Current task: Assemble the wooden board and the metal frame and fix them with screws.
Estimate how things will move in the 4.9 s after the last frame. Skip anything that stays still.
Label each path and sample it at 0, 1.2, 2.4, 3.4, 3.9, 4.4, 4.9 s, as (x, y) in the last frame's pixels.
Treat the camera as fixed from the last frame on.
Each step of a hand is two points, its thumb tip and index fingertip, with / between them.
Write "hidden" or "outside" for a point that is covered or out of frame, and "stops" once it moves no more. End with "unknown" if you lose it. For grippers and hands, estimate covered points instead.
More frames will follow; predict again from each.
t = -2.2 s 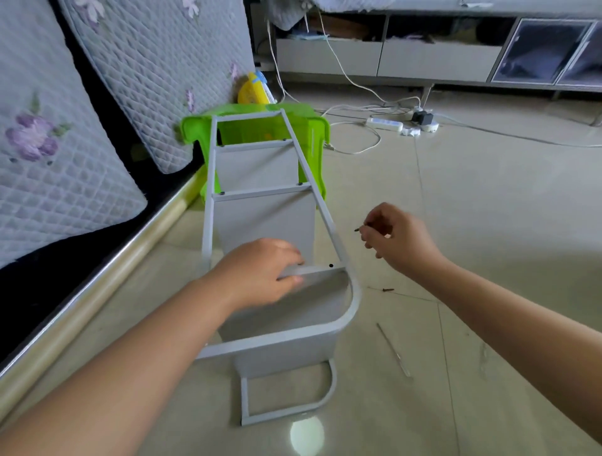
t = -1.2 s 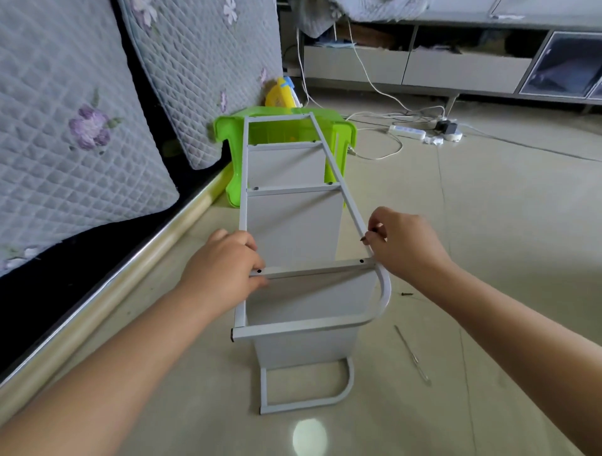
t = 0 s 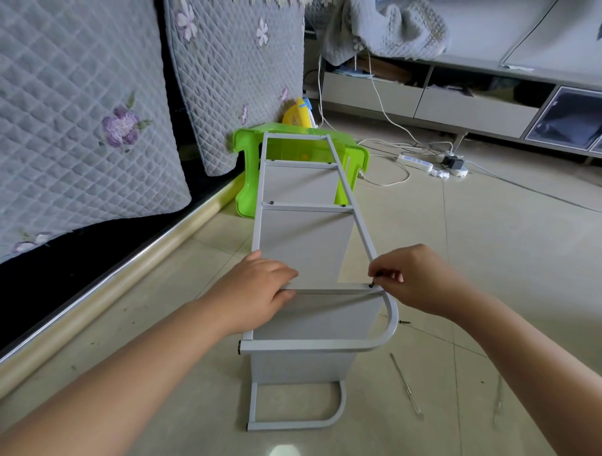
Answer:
clear-handled screwdriver: (407, 387) (407, 387) (400, 382) (426, 241) (415, 251) (406, 251) (408, 251)
left hand: (308, 288)/(306, 265) (287, 275)/(282, 240) (366, 273)/(368, 244) (325, 278)/(320, 243) stops
right hand: (378, 271)/(365, 272) (371, 283)/(363, 270) (407, 388)/(406, 388) (438, 197)/(434, 220) (407, 208)/(413, 224) (403, 207)/(396, 218) (403, 207)/(406, 221)

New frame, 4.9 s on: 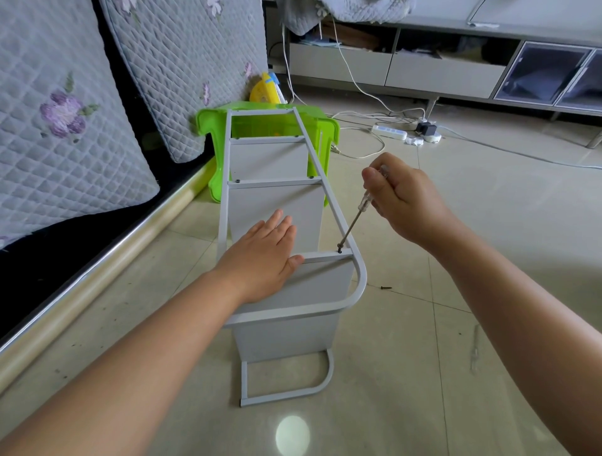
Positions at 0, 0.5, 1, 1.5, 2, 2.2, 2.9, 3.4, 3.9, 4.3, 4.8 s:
clear-handled screwdriver: (361, 209) (354, 212) (354, 206) (350, 205) (347, 206) (355, 212) (351, 210) (353, 210) (345, 215) (357, 217) (350, 213)
left hand: (299, 251)/(292, 218) (302, 250)/(293, 217) (294, 256)/(285, 219) (278, 243)/(269, 214) (274, 240)/(255, 214) (274, 239)/(253, 214) (274, 241)/(240, 217) stops
right hand: (362, 169)/(367, 184) (339, 179)/(351, 183) (336, 183)/(351, 183) (351, 181)/(347, 184) (339, 176)/(345, 178) (357, 194)/(347, 196) (347, 183)/(357, 184) (344, 169)/(366, 188) (347, 195)/(347, 207) (337, 191)/(362, 200) (347, 189)/(356, 203)

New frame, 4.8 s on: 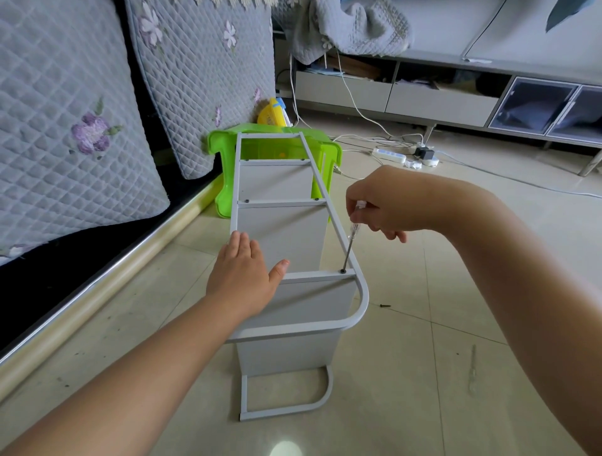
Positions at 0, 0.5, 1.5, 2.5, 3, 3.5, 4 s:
clear-handled screwdriver: (354, 232) (360, 236) (350, 243) (340, 253) (349, 255) (346, 252) (363, 246)
right hand: (351, 210)/(358, 223) (346, 219)/(359, 216) (348, 225)/(348, 225) (318, 234)/(323, 232) (345, 224)/(343, 228) (342, 226)/(353, 229) (369, 228)/(368, 225)

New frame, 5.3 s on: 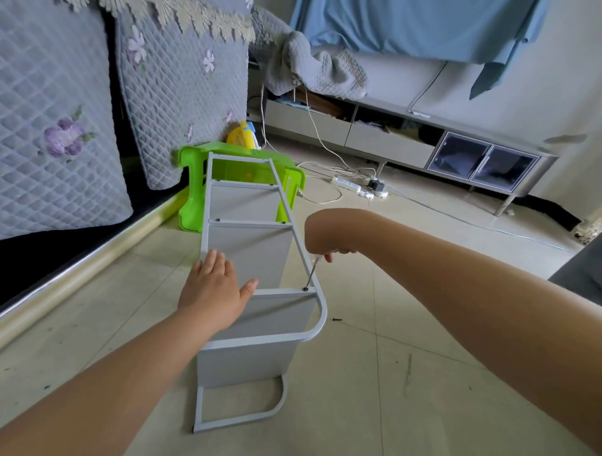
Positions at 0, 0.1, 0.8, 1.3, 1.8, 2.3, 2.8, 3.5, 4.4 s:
black screw: (337, 320) (337, 320) (337, 320) (337, 320) (341, 295) (346, 264) (260, 204) (228, 275) (219, 281)
clear-handled screwdriver: (317, 260) (321, 261) (359, 348) (343, 364) stops
left hand: (252, 276)/(225, 253) (252, 276)/(226, 253) (337, 246)/(316, 224) (324, 253)/(304, 225) (322, 250)/(304, 223) (315, 247)/(298, 223) (230, 292)/(225, 284) (212, 290)/(216, 259) (208, 293)/(210, 253)
right hand: (321, 237)/(323, 254) (328, 235)/(330, 256) (366, 351)/(364, 353) (344, 336)/(344, 335) (340, 323)/(336, 323) (347, 265)/(343, 260) (269, 198)/(261, 194) (230, 265)/(224, 262) (217, 272)/(208, 273)

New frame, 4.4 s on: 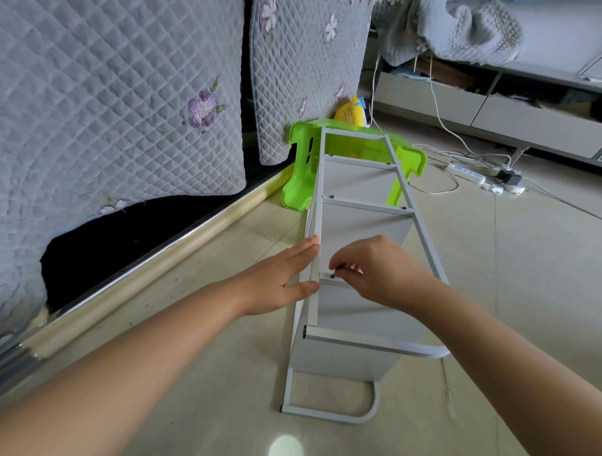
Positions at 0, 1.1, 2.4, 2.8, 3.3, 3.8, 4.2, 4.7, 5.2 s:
left hand: (319, 283)/(323, 239) (319, 290)/(320, 237) (344, 260)/(335, 267) (342, 264)/(344, 269) (327, 262)/(357, 240) (324, 259)/(346, 263) (371, 276)/(372, 263) (459, 303)/(455, 264) (457, 302)/(455, 265)
right hand: (333, 262)/(322, 261) (317, 264)/(350, 272) (378, 291)/(389, 287) (377, 290)/(405, 291) (377, 289)/(404, 291) (377, 292)/(405, 293) (445, 267)/(419, 254) (448, 409)/(455, 402) (442, 411)/(438, 408)

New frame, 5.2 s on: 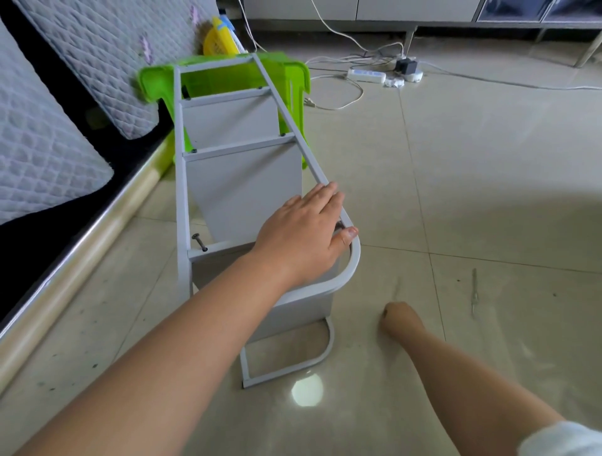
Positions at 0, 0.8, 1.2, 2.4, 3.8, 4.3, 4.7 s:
black screw: (199, 242) (199, 242) (199, 242) (207, 234) (214, 238) stops
clear-handled screwdriver: (395, 299) (338, 94) (183, 232) (146, 230) (154, 242) (140, 251) (129, 256)
left hand: (352, 221)/(344, 180) (234, 249)/(211, 190) (205, 284)/(187, 208) (205, 280)/(183, 205) stops
right hand: (391, 314)/(389, 311) (329, 87)/(334, 100) (195, 238)/(182, 225) (199, 227)/(190, 222) (205, 227)/(208, 232) (196, 232)/(202, 239) (190, 233)/(217, 238)

